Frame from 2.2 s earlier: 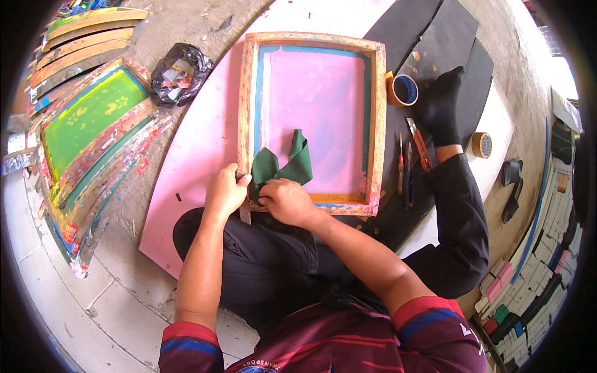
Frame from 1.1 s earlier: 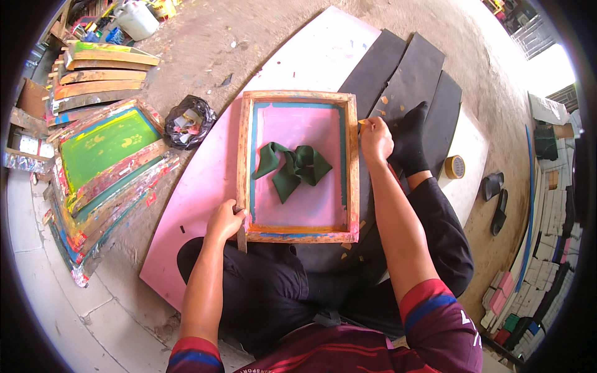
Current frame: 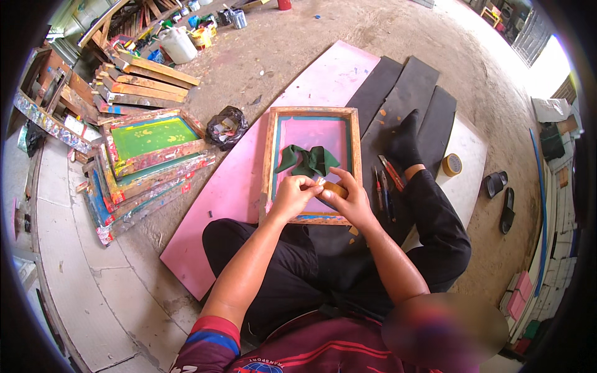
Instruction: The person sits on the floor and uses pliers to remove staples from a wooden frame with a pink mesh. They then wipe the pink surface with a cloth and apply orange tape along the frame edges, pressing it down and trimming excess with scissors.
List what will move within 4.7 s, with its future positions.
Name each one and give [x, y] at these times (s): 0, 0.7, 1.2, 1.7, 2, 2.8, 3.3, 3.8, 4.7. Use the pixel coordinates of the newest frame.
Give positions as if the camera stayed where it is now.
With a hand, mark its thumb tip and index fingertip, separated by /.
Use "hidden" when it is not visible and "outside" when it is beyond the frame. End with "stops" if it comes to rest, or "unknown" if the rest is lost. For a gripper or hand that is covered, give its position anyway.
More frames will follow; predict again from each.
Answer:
orange tape roll with blue core: [334, 193] [340, 191] [363, 179] [374, 188] [381, 194] [374, 196] stops
left hand: [321, 188]/[317, 188] [309, 182]/[310, 186] [286, 168]/[287, 172] [260, 177]/[261, 181] [265, 187]/[265, 192] [267, 187]/[263, 189] [268, 187]/[264, 191] [272, 191]/[268, 190] [272, 191]/[268, 191]
right hand: [321, 196]/[331, 176] [337, 196]/[339, 179] [366, 183]/[362, 171] [373, 195]/[375, 181] [374, 203]/[377, 186] [368, 197]/[370, 188] [369, 200]/[371, 190] [368, 197]/[368, 191] [379, 186]/[380, 179]

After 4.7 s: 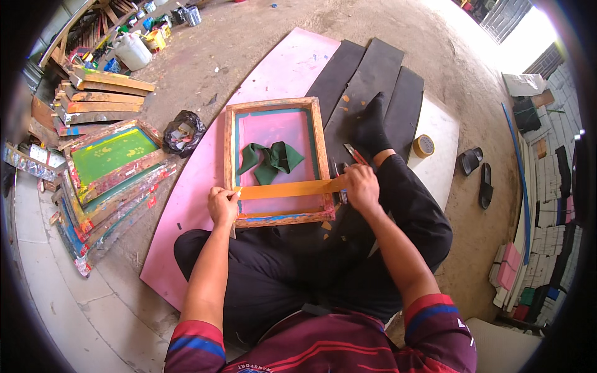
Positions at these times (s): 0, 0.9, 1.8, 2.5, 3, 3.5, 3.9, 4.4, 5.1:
orange tape roll with blue core: [344, 186] [348, 182] [348, 182] [348, 182] [345, 182] [348, 152] [339, 138] stops
red utility knife: [356, 156] [360, 151] [327, 203] [328, 207] [350, 171] [358, 149] [345, 147] [351, 164] [361, 171]
right hand: [347, 176]/[347, 169] [361, 164]/[366, 156] [326, 211]/[331, 187] [332, 224]/[333, 200] [344, 179]/[357, 172] [350, 160]/[360, 161] [340, 155]/[350, 147] [348, 175]/[360, 172] [335, 192]/[350, 179]

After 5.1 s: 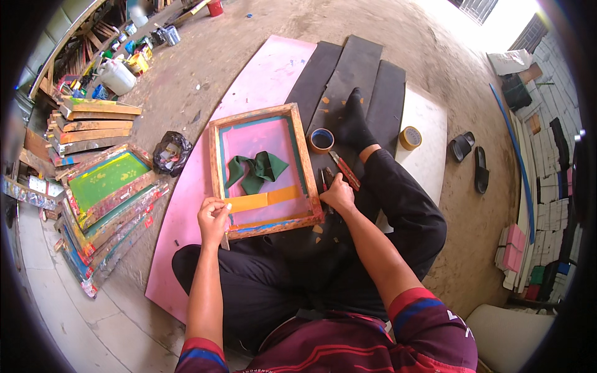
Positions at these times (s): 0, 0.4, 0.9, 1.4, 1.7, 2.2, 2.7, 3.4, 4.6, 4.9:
strip of orange tape: [263, 200] [268, 188] [311, 143] [374, 134] [378, 136] [331, 158] [267, 189] [272, 204] [267, 207] [267, 211]
bunch of pliers and thin hand tools: [328, 182] [327, 182] [368, 147] [407, 152] [419, 160] stops
left hand: [228, 205]/[225, 208] [242, 185]/[238, 190] [311, 138]/[308, 140] [365, 125]/[362, 128] [370, 130]/[368, 130] [311, 136]/[311, 135] [214, 185]/[213, 184] [228, 211]/[227, 211] [223, 215]/[220, 209] [225, 220]/[224, 217]
right hand: [324, 195]/[338, 180] [326, 194]/[337, 180] [362, 149]/[365, 139] [402, 162]/[410, 154] [400, 148]/[405, 142] [345, 180]/[338, 177] [321, 196]/[321, 193] [320, 198]/[321, 198] [315, 199]/[319, 197] [316, 203]/[314, 201]

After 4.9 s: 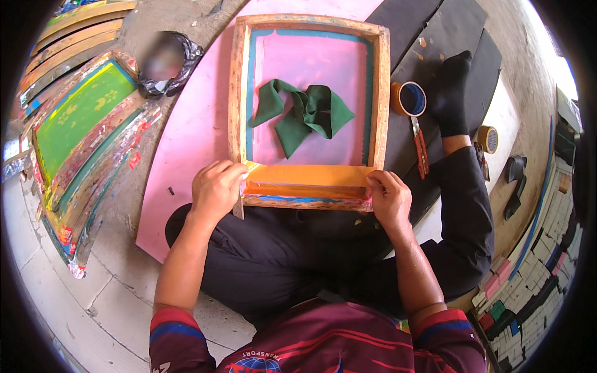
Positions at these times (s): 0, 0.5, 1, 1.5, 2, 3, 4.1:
strip of orange tape: [308, 175] [306, 186] [304, 193] [305, 196] [305, 196] [306, 193] [311, 174]
left hand: [243, 175]/[242, 171] [244, 184]/[243, 180] [246, 191]/[246, 188] [246, 194]/[248, 190] [246, 196]/[249, 194] [265, 206]/[266, 192] [257, 178]/[258, 165]
right hand: [373, 180]/[372, 176] [368, 190]/[370, 185] [365, 196]/[364, 191] [366, 197]/[364, 192] [365, 199]/[363, 196] [351, 207]/[348, 190] [365, 183]/[368, 168]

